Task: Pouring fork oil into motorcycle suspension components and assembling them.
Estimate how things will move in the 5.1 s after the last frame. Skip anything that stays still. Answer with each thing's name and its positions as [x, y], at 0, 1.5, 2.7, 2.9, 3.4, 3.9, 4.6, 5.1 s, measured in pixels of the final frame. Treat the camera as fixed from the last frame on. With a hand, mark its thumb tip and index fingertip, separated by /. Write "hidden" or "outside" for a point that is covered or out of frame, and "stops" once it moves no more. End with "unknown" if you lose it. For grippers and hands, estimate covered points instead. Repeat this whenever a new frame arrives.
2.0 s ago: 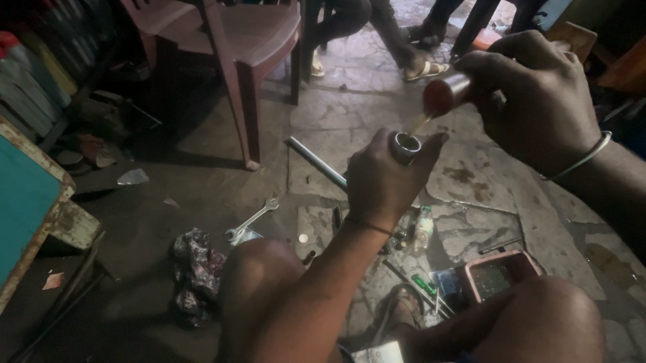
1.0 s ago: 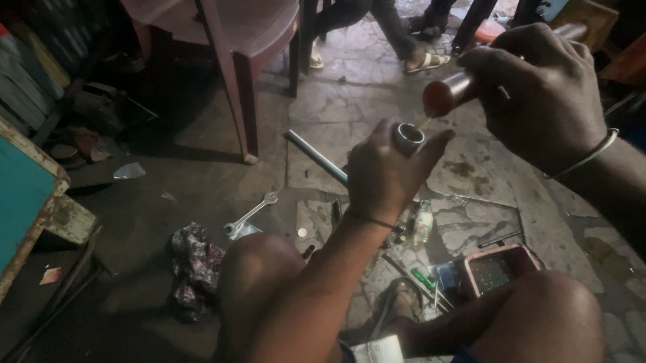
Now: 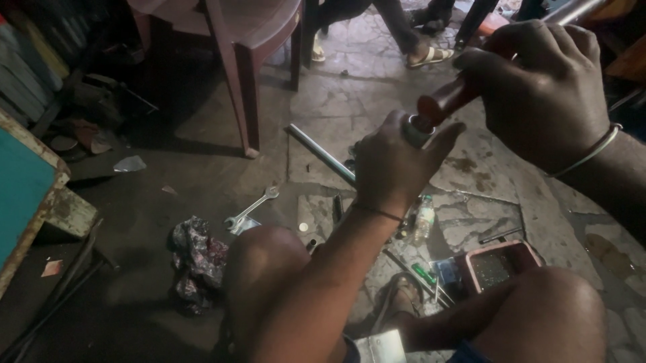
red measuring cylinder: [510, 61] [492, 45] [506, 37] [508, 36] [496, 47] [498, 50] [507, 28] [497, 20]
left hand: [458, 128]/[422, 131] [460, 127]/[423, 133] [461, 127]/[426, 142] [459, 131]/[424, 146] [460, 124]/[423, 135] [464, 124]/[426, 125] [465, 123]/[425, 128] [463, 121]/[421, 129]
right hand: [485, 75]/[472, 69] [478, 64]/[465, 43] [487, 55]/[480, 41] [488, 54]/[474, 40] [480, 67]/[469, 53] [473, 69]/[466, 58] [466, 68]/[453, 63] [459, 69]/[443, 52]

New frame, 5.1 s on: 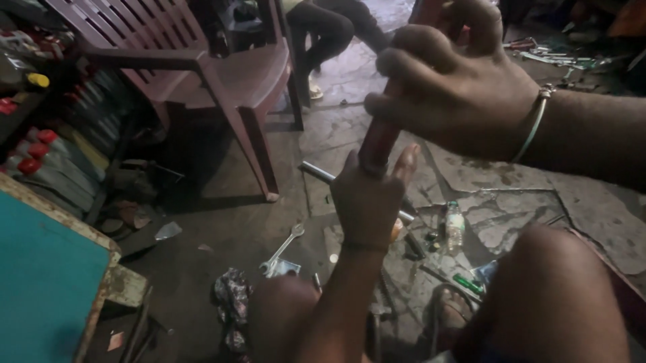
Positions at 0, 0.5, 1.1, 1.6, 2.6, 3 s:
red measuring cylinder: [409, 66] [414, 56] [423, 23] outside [430, 9] [404, 143]
motorcycle fork leg: [371, 174] [370, 178] [360, 183] [356, 190] [360, 185] [366, 176]
left hand: [413, 149]/[382, 162] [411, 153]/[391, 163] [399, 162]/[381, 158] [397, 162]/[373, 155] [398, 157]/[377, 156] [392, 159]/[375, 149]
right hand: [393, 109]/[371, 102] [386, 109]/[374, 104] [391, 117]/[366, 108] [382, 130]/[363, 118] [391, 127]/[363, 114] [395, 163]/[388, 153]

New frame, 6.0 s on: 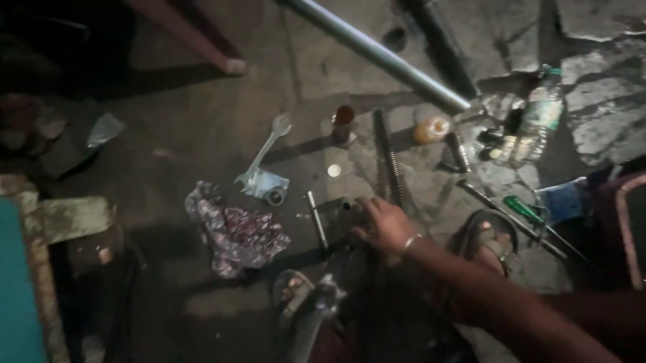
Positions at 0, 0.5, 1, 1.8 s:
dark metal spacer tube: [346, 217] [533, 255] hidden hidden
right hand: [357, 229]/[359, 199] [523, 270]/[506, 220] unknown

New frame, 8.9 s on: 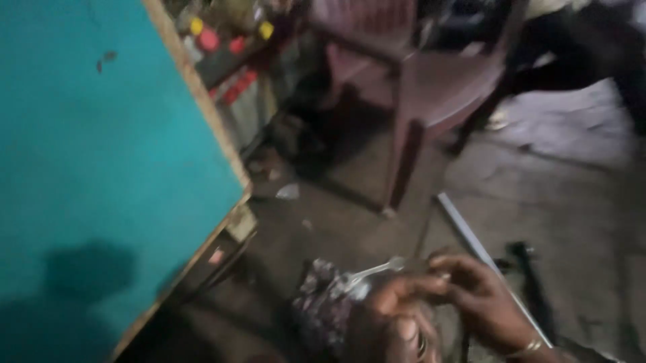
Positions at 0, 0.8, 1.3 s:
fork cap bolt: [440, 275] outside outside
right hand: [441, 297]/[433, 273] outside outside

